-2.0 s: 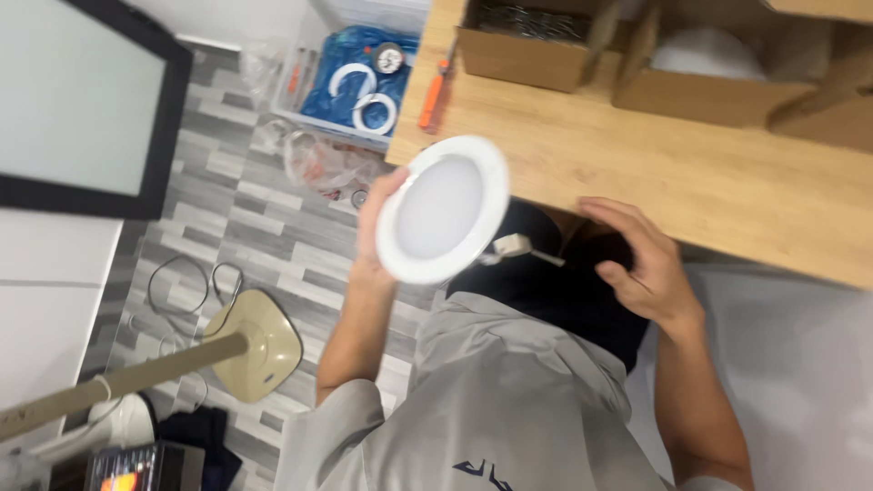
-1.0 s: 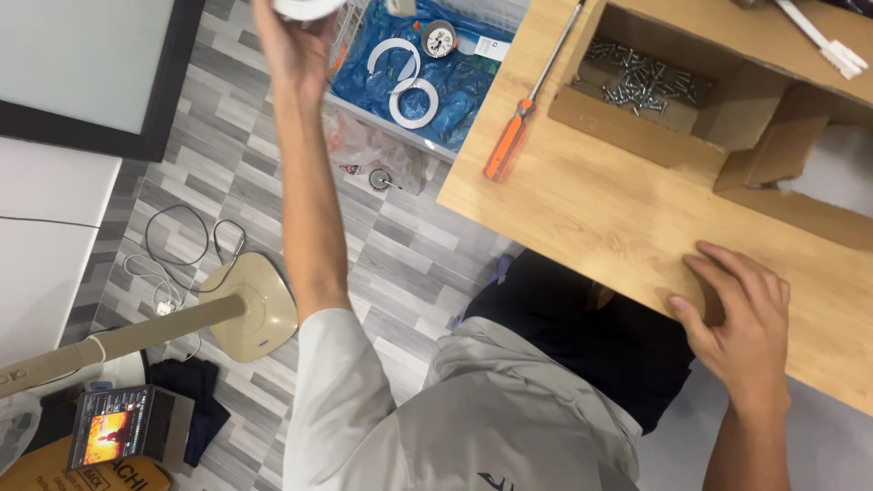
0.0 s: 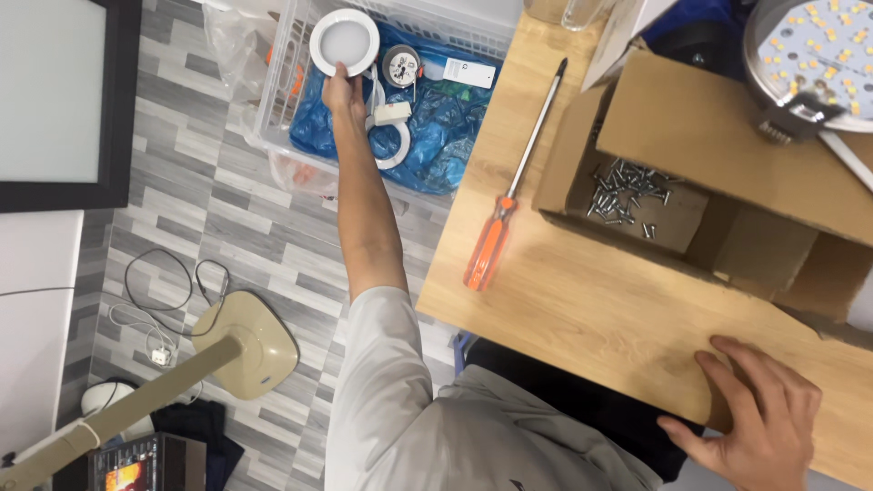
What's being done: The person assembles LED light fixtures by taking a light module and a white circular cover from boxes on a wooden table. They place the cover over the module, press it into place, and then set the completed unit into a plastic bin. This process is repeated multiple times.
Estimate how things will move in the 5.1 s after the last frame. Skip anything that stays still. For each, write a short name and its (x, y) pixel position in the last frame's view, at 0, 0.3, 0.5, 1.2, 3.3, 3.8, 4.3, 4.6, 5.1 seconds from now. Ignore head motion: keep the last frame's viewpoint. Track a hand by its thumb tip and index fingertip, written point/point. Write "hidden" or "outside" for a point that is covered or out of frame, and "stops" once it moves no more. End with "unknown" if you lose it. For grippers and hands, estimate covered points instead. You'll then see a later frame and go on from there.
white round downlight: (344, 44) (346, 47) (346, 48) hidden (370, 68) stops
gray LED module with white cable: (821, 57) (821, 57) (821, 57) (821, 57) (663, 334) (668, 341) (684, 369) (781, 458) (781, 458)
left hand: (339, 62)/(334, 61) (344, 74)/(327, 74) (342, 74)/(339, 76) outside (622, 365)/(625, 364) (619, 358)/(622, 360) (624, 374)/(635, 371) (684, 452)/(692, 438) outside
right hand: (655, 414)/(702, 358) (660, 425)/(705, 361) (657, 427)/(703, 362) (640, 404)/(693, 361) unknown

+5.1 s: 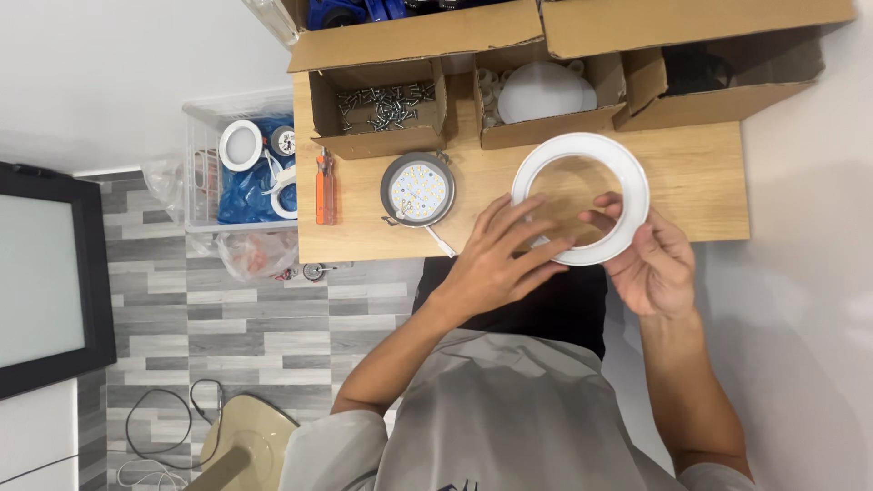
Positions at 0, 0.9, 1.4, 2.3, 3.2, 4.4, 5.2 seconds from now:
white plastic trim ring: (580, 199) (549, 203) (548, 203) (552, 203) (553, 211) (550, 201) (551, 200)
frosted white diffuser disc: (540, 94) (540, 94) (540, 94) (560, 92) (566, 176) (549, 199) (551, 199)
left hand: (568, 268)/(574, 241) (534, 254)/(539, 238) (534, 179)/(550, 172) (520, 111)/(551, 88) (523, 198)/(545, 187) (553, 244)/(544, 194) (555, 245)/(541, 193)
right hand: (644, 229)/(612, 211) (590, 215)/(590, 183) (588, 215)/(582, 185) (581, 214)/(584, 187) (643, 222)/(612, 200) (615, 201)/(615, 186) (616, 204)/(614, 190)

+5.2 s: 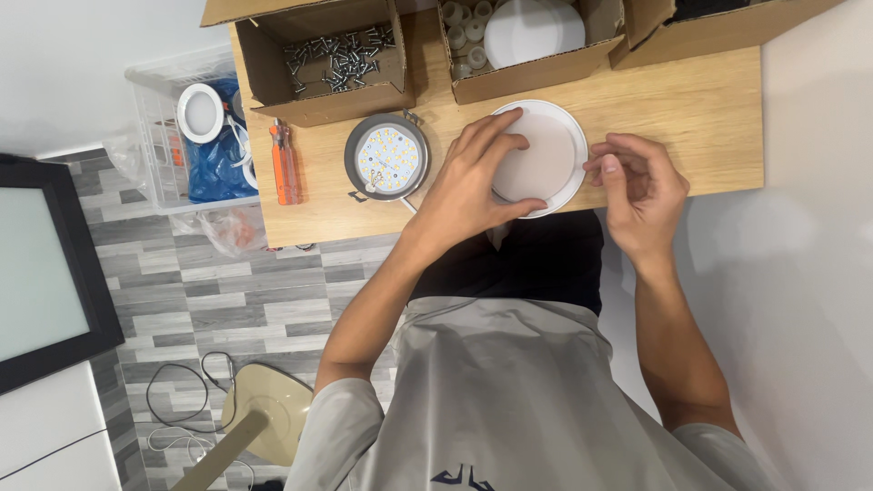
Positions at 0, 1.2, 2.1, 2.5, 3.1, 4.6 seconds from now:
gray LED module with white cable: (386, 157) (386, 157) (380, 161) (404, 217) (522, 207) (523, 157)
frosted white diffuser disc: (533, 157) (527, 162) (514, 166) (514, 166) (514, 166) hidden
left hand: (541, 207)/(524, 148) (539, 209)/(517, 161) (387, 199)/(364, 199) (396, 248)/(374, 238) (489, 231)/(472, 188) (498, 167)/(494, 129)
right hand: (610, 156)/(608, 139) (552, 185)/(554, 171) (562, 177)/(563, 167) (548, 207)/(552, 184) (568, 207)/(588, 175) (536, 167)/(551, 114)

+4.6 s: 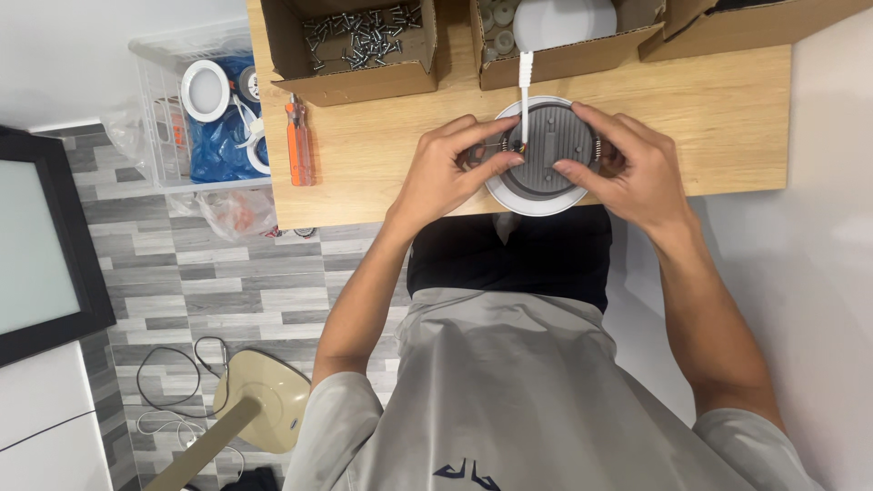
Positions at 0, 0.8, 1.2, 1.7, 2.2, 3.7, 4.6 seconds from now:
gray LED module with white cable: (548, 149) (543, 153) (542, 153) (540, 153) (539, 154) (555, 156) (567, 218)
white plastic trim ring: (540, 157) (539, 157) (538, 157) (537, 157) (536, 157) (547, 153) (609, 225)
left hand: (520, 159)/(518, 120) (516, 161)/(515, 126) (516, 161)/(514, 127) (515, 162)/(514, 128) (515, 163)/(514, 131) (563, 196)/(566, 109) (598, 276)/(609, 174)
right hand: (556, 161)/(574, 107) (554, 163)/(568, 113) (552, 164)/(567, 114) (552, 166)/(566, 114) (550, 168)/(565, 119) (543, 174)/(572, 119) (549, 305)/(644, 145)

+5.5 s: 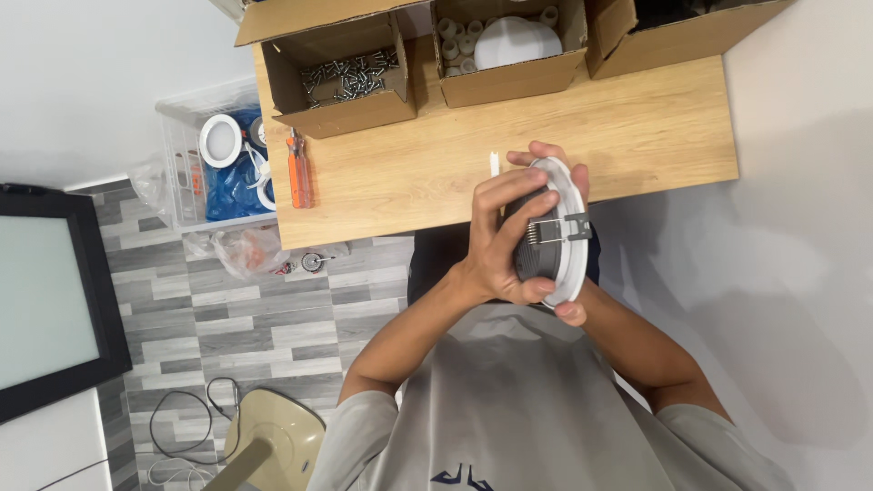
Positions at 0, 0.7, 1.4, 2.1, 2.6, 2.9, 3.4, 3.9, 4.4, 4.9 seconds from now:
gray LED module with white cable: (535, 235) (522, 227) (464, 232) (504, 213) (493, 218) (498, 199) (480, 184) (369, 252) (150, 184) (231, 189)
white plastic trim ring: (566, 232) (548, 216) (515, 213) (505, 223) (499, 237) (503, 218) (490, 210) (402, 270) (159, 183) (237, 190)
frosted white diffuser disc: hidden hidden (517, 216) (506, 231) (504, 228) (504, 226) (491, 218) (402, 271) (159, 183) (237, 190)
left hand: (552, 298)/(553, 194) (538, 281)/(524, 192) (481, 232)/(474, 194) (460, 243)/(457, 219) (455, 237)/(455, 226) (456, 238)/(450, 207) (444, 216)/(442, 184) (330, 237)/(336, 218) (151, 208)/(151, 212) (242, 189)/(241, 194)
right hand: (560, 289)/(552, 148) (533, 305)/(566, 147) (483, 299)/(521, 175) (543, 238)/(541, 189) (540, 230)/(534, 199) (545, 224)/(539, 179) (530, 205)/(520, 166) (485, 236)/(461, 190) (470, 193)/(459, 176) (475, 185)/(470, 180)

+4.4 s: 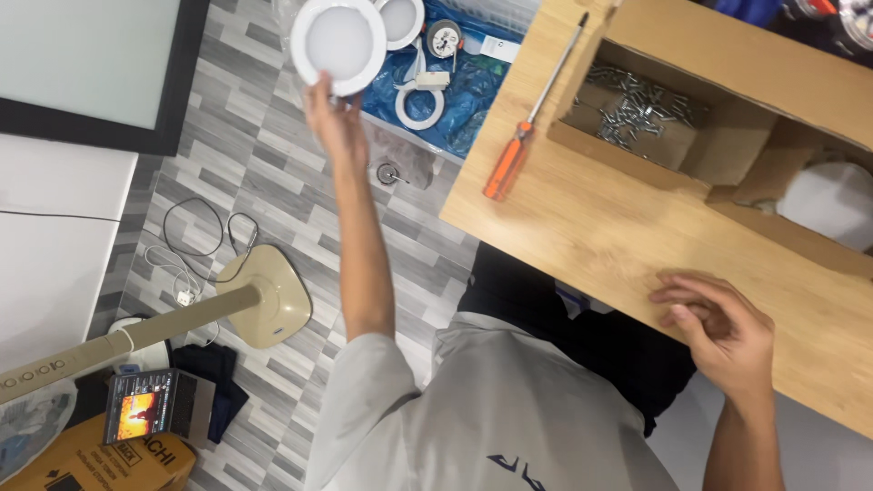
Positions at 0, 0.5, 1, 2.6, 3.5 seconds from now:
gray LED module with white cable: (338, 46) (378, 72) (381, 82) hidden hidden
white plastic trim ring: (338, 42) (378, 71) (381, 81) (419, 103) (419, 103)
frosted white diffuser disc: (338, 42) (378, 71) (381, 81) (419, 103) (419, 103)
left hand: (327, 75)/(319, 72) (389, 79)/(382, 81) (390, 97)/(379, 103) (854, 45)/outside outside
right hand: (671, 307)/(671, 282) (678, 301)/(674, 289) (688, 306)/(684, 297) stops

